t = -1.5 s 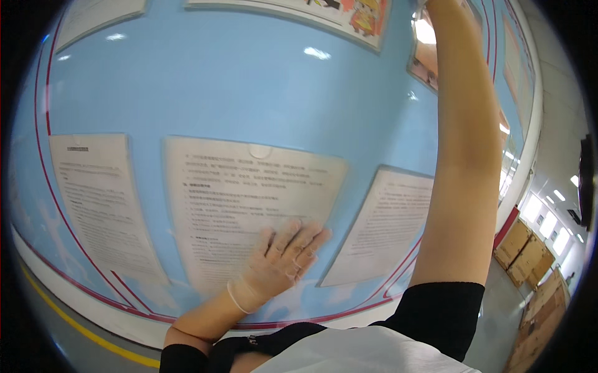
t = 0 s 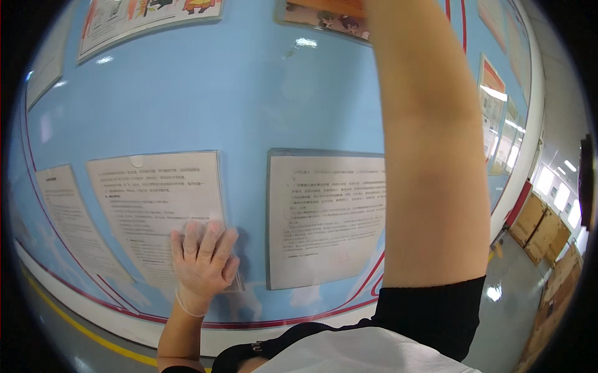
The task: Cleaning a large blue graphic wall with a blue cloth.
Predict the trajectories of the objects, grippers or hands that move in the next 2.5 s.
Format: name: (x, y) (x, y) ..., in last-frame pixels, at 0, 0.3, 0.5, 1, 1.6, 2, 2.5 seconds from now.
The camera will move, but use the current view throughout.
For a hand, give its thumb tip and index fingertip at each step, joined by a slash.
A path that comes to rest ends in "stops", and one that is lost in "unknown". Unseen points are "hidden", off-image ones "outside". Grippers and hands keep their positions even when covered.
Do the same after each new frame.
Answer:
blue cloth: hidden hidden hidden (412, 144) (349, 277) (347, 330) hidden
left hand: (227, 255)/(226, 228) (225, 256)/(225, 231) (222, 252)/(221, 225) (239, 256)/(232, 222) (314, 234)/(335, 211) stops

